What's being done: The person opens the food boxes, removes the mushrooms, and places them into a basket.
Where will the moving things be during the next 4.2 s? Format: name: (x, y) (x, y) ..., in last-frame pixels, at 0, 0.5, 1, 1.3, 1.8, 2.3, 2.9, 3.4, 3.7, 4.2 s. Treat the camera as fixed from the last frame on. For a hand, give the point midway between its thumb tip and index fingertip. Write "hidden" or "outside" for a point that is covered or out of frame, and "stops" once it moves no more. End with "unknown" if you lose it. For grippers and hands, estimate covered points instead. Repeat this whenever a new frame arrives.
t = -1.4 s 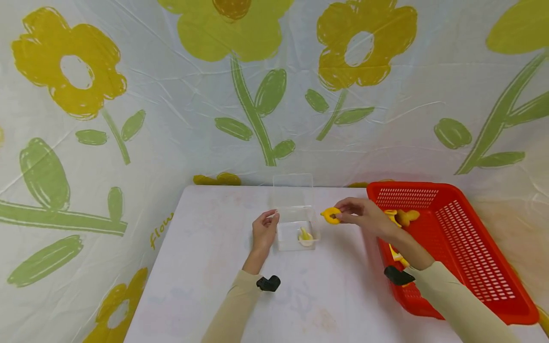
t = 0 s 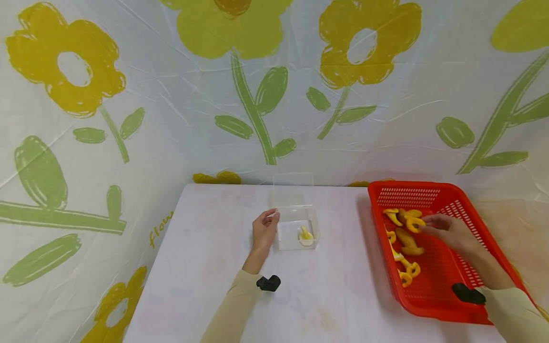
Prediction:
orange-yellow toy mushroom: (415, 225) (418, 231) (418, 236) stops
right hand: (430, 225) (438, 239) (434, 234) (422, 224) (389, 210) (354, 207) (318, 219) (306, 231) (303, 234) (310, 221)

